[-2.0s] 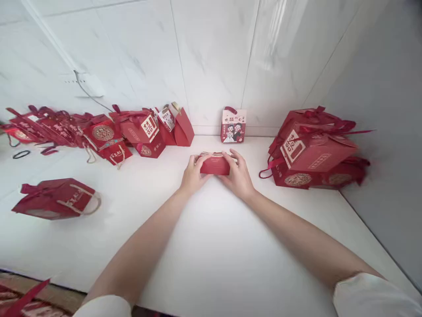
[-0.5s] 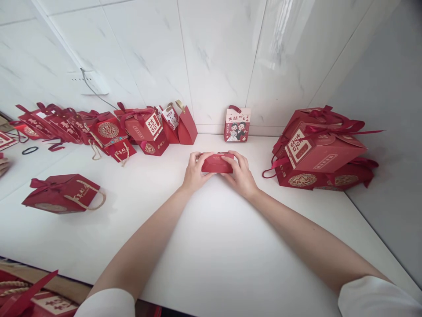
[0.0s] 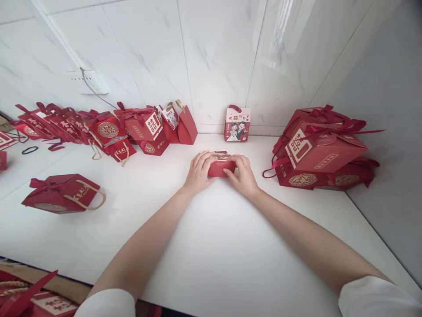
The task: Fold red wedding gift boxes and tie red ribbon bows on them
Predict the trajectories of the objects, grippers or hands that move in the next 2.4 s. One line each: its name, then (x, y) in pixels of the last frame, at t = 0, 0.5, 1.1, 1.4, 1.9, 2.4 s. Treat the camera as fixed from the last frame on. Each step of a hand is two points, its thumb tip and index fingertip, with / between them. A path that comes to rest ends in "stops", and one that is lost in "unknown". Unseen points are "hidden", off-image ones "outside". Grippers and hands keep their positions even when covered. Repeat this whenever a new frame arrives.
red gift box with cartoon couple in red outfits: (221, 166) (219, 155) (212, 153) (208, 148) (214, 162) (229, 157)
left hand: (219, 174)/(218, 159) (215, 172)/(221, 165) (207, 160)/(207, 155) (211, 164)/(205, 152) (198, 155)/(209, 158) (197, 159)/(200, 154)

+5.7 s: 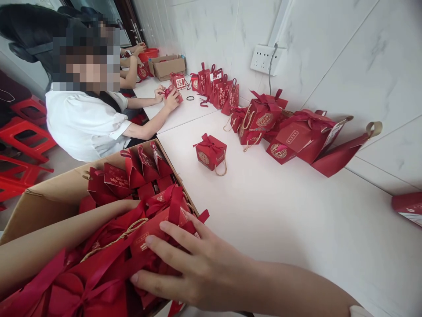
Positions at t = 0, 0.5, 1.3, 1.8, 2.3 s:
red gift box with white-gowned bride, groom and strap: (409, 209) (409, 209) (409, 209) outside outside
right hand: (166, 284)/(136, 278) (166, 292)/(141, 271) outside outside outside

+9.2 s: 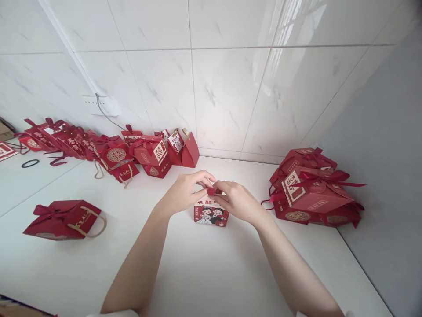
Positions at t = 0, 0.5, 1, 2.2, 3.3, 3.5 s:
red gift box with white-gowned bride, groom and strap: (212, 209) (213, 208) (213, 208) (212, 206) (215, 176) (214, 178)
left hand: (204, 189)/(215, 184) (211, 196)/(213, 197) (212, 195)/(215, 196) (210, 190)/(210, 195) (209, 181)/(206, 174) (208, 183)/(207, 178)
right hand: (215, 195)/(216, 197) (219, 191)/(211, 174) (229, 191)/(226, 192) (219, 187)/(219, 191) (222, 179)/(227, 170) (227, 178)/(226, 170)

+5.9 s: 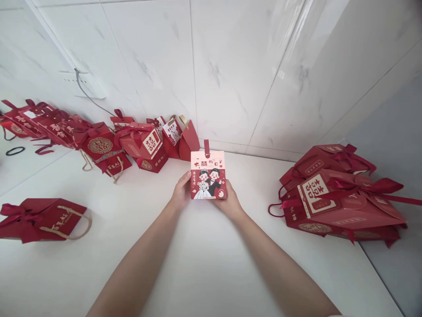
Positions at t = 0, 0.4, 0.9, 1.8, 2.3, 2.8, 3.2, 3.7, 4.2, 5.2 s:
red gift box with white-gowned bride, groom and strap: (208, 176) (207, 178) (209, 178) (208, 178) (201, 179) (199, 195) (201, 198) (201, 198) (202, 196) (199, 194)
right hand: (208, 197)/(213, 177) (208, 199)/(215, 175) (209, 198)/(217, 175) (209, 198)/(216, 176) (212, 197)/(212, 178) (215, 196)/(216, 180) (211, 198)/(205, 186) (209, 200)/(204, 186) (210, 198)/(211, 180) (209, 197)/(217, 177)

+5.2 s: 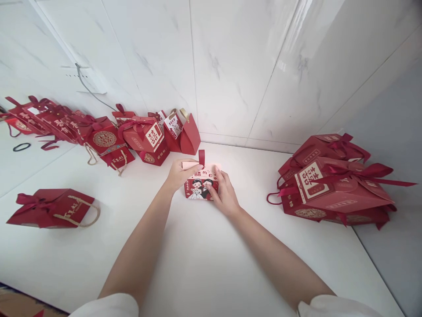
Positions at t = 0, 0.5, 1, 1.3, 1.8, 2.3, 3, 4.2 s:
red gift box with white-gowned bride, groom and strap: (200, 182) (202, 176) (210, 171) (210, 169) (209, 169) (206, 169) (211, 166) (206, 163)
left hand: (204, 166)/(201, 167) (199, 168)/(197, 162) (194, 167)/(203, 167) (193, 164)/(202, 167) (194, 164)/(203, 167) (191, 165)/(199, 166) (199, 168)/(204, 166) (190, 163)/(193, 156)
right hand: (210, 186)/(217, 166) (210, 180)/(217, 164) (227, 171)/(217, 166) (227, 171)/(221, 163) (226, 171)/(222, 165) (207, 188)/(222, 161) (212, 181)/(215, 171) (210, 184)/(217, 165)

